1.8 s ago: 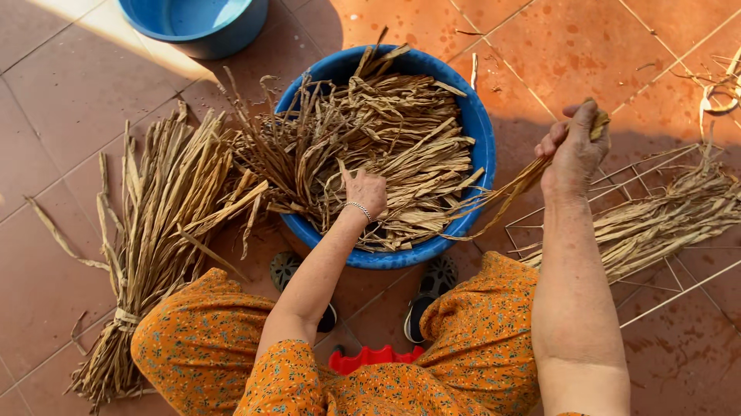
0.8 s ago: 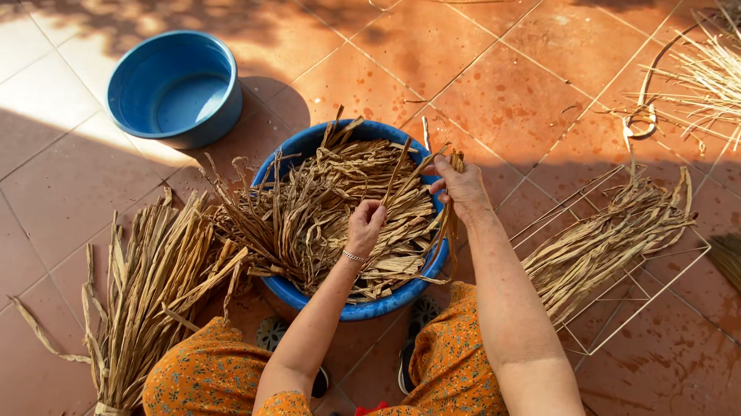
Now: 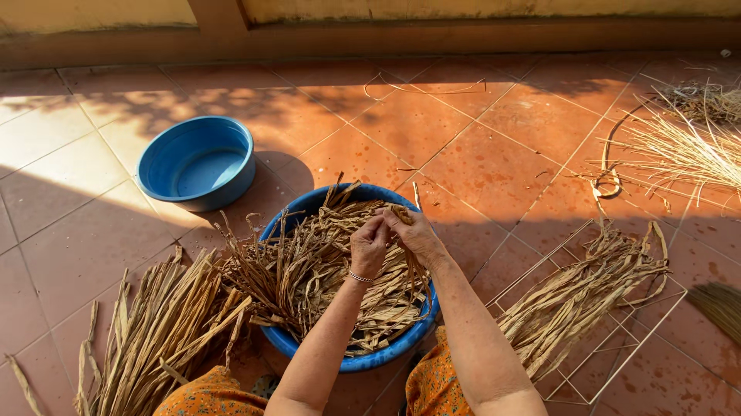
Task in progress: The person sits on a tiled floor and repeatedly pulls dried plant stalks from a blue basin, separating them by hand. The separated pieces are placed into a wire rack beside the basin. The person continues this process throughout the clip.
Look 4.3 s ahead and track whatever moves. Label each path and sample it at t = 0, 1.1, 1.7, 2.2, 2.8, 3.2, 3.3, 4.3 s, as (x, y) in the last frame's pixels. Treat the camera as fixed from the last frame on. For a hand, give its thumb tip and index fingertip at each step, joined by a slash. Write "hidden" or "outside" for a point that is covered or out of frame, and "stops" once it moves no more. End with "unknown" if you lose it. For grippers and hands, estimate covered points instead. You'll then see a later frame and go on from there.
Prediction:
handful of dried plant stalks: (411, 254) (454, 247) (493, 270) (494, 268) (438, 249) (439, 248) (439, 247) (437, 260)
left hand: (386, 221)/(391, 217) (418, 286)/(413, 292) (383, 322)/(379, 322) (357, 302)/(356, 303) (359, 271)/(356, 255) (364, 279)/(360, 271) (359, 276)/(358, 272) (384, 271)/(379, 257)
right hand: (387, 211)/(382, 213) (515, 197)/(503, 202) (593, 229)/(582, 234) (604, 239)/(591, 239) (461, 194)/(450, 204) (440, 194)/(443, 202) (438, 195)/(439, 202) (439, 208)/(432, 217)

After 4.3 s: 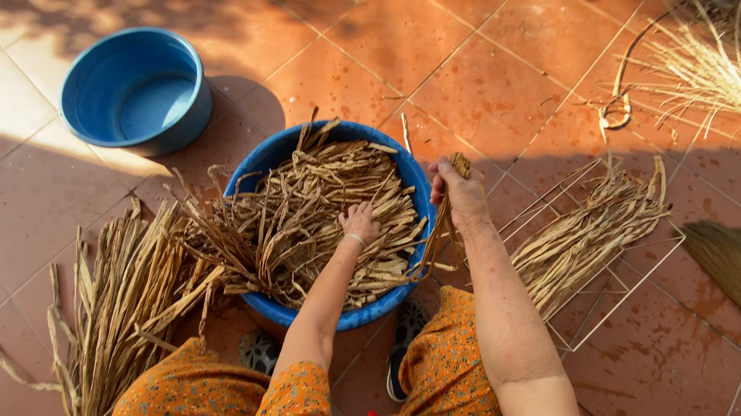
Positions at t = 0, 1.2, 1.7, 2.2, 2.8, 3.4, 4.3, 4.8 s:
handful of dried plant stalks: (440, 222) (414, 180) (464, 185) (486, 226) (479, 206) (454, 209) (448, 220) (413, 211)
left hand: (377, 223)/(371, 208) (410, 169)/(410, 173) (417, 232)/(415, 238) (378, 279)/(376, 278) (329, 268)/(336, 259) (337, 217)/(332, 216) (377, 202)/(375, 190) (407, 167)/(413, 169)
right hand: (443, 161)/(434, 172) (428, 129)/(417, 136) (526, 127)/(516, 132) (581, 172)/(572, 173) (525, 147)/(508, 156) (476, 141)/(469, 149) (454, 154)/(449, 160) (409, 154)/(400, 158)

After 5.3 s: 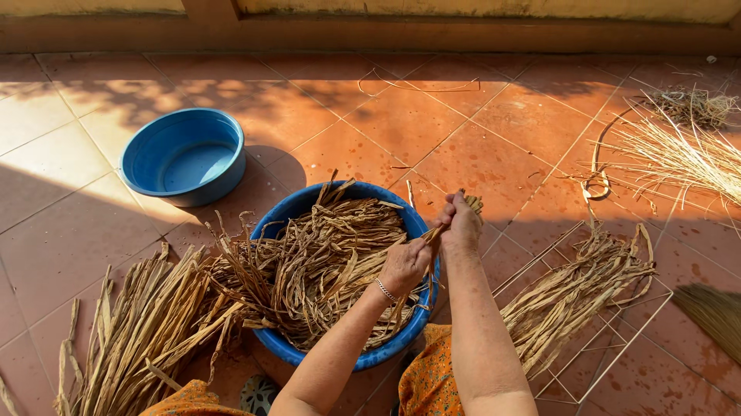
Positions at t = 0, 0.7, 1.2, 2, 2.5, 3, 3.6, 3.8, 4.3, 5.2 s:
handful of dried plant stalks: (432, 235) (466, 271) (483, 292) (480, 270) (435, 272) (426, 267) (414, 271) (410, 264) (424, 228) (472, 266)
left hand: (425, 248)/(423, 254) (389, 322)/(386, 329) (368, 338)/(364, 342) (348, 327)/(353, 308) (339, 337)/(341, 323) (372, 281)/(368, 276) (387, 247)/(387, 246) (395, 236)/(398, 230) (420, 231)/(419, 235) (384, 320)/(379, 323)
right hand: (462, 191)/(451, 198) (539, 218)/(526, 222) (588, 240)/(580, 243) (535, 217)/(520, 222) (435, 234)/(433, 233) (423, 227)/(421, 226) (398, 233)/(397, 231) (398, 219)/(395, 219) (436, 200)/(429, 205) (560, 223)/(551, 227)

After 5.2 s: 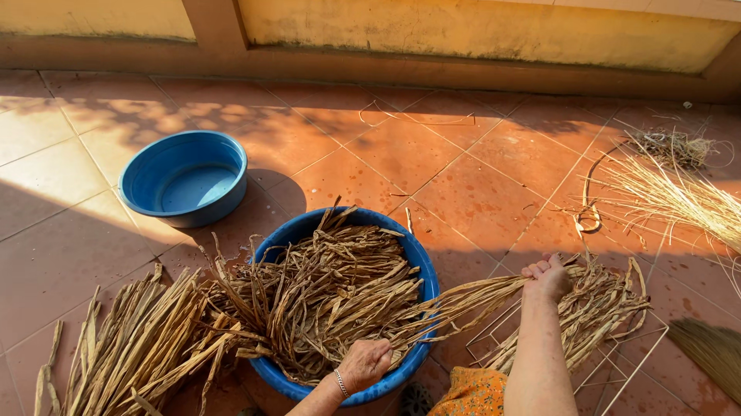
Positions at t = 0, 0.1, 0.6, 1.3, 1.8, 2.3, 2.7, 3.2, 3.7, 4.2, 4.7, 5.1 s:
handful of dried plant stalks: (475, 295) (474, 299) (455, 300) (433, 303) (426, 306) (409, 297) (424, 266) (455, 287) (472, 309) (462, 308) (425, 312) (437, 320)
left hand: (387, 351)/(381, 355) (372, 357)/(367, 359) (324, 372)/(341, 342) (362, 304)/(362, 300) (381, 276)/(384, 276) (400, 268)/(400, 271) (409, 275)/(408, 275) (371, 339)/(368, 343) (341, 366)/(338, 367) (346, 378)/(347, 363) (338, 386)/(337, 375) (375, 330)/(374, 313)
right hand: (558, 252)/(550, 256) (568, 259)/(559, 263) (457, 247)/(452, 251) (419, 255)/(417, 255) (405, 262)/(408, 261) (405, 251)/(395, 257) (444, 228)/(435, 233) (521, 241)/(513, 244) (565, 269)/(560, 271) (515, 255)/(508, 258) (421, 271)/(418, 275) (430, 267)/(432, 265)

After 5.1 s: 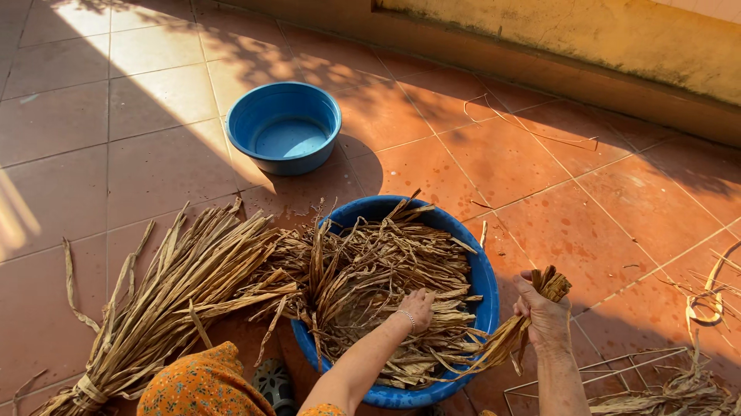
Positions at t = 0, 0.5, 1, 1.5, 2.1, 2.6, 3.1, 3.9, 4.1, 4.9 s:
handful of dried plant stalks: (507, 335) (508, 344) (503, 334) (480, 295) (476, 297) (464, 281) (502, 267) (563, 348) (568, 341) (521, 301)
left hand: (426, 315)/(429, 299) (427, 311)/(428, 299) (423, 298)/(418, 292) (452, 270)/(452, 265) (424, 255)/(414, 221) (453, 241)/(460, 241) (492, 281)/(488, 284) (410, 346)/(407, 344) (391, 335)/(391, 333) (397, 279)/(397, 277)
right hand: (520, 280)/(522, 279) (513, 281)/(514, 285) (495, 273)/(493, 276) (473, 251)/(473, 252) (468, 247)/(470, 248) (464, 236)/(456, 232) (550, 240)/(536, 240) (708, 362)/(696, 360) (722, 359)/(707, 358) (561, 258)/(556, 263)

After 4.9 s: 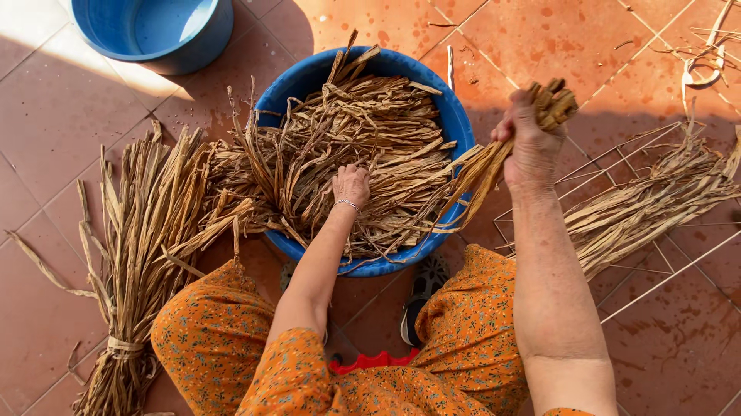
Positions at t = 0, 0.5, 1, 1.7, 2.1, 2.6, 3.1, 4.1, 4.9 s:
handful of dried plant stalks: (486, 165) (446, 185) (445, 160) (498, 178) (527, 189) (511, 173) (503, 180) (497, 188) (463, 177)
left hand: (367, 178)/(366, 176) (422, 158)/(428, 149) (432, 141)/(438, 140) (398, 242)/(397, 244) (366, 244)/(366, 243) (379, 189)/(381, 188) (447, 169)/(444, 162) (434, 183)/(436, 177) (436, 131)/(444, 135)
right hand: (520, 96)/(517, 103) (433, 126)/(427, 122) (450, 97)/(444, 103) (570, 114)/(562, 116) (651, 127)/(645, 128) (573, 105)/(561, 112) (541, 108)/(542, 111) (523, 118)/(524, 124) (454, 116)/(448, 116)

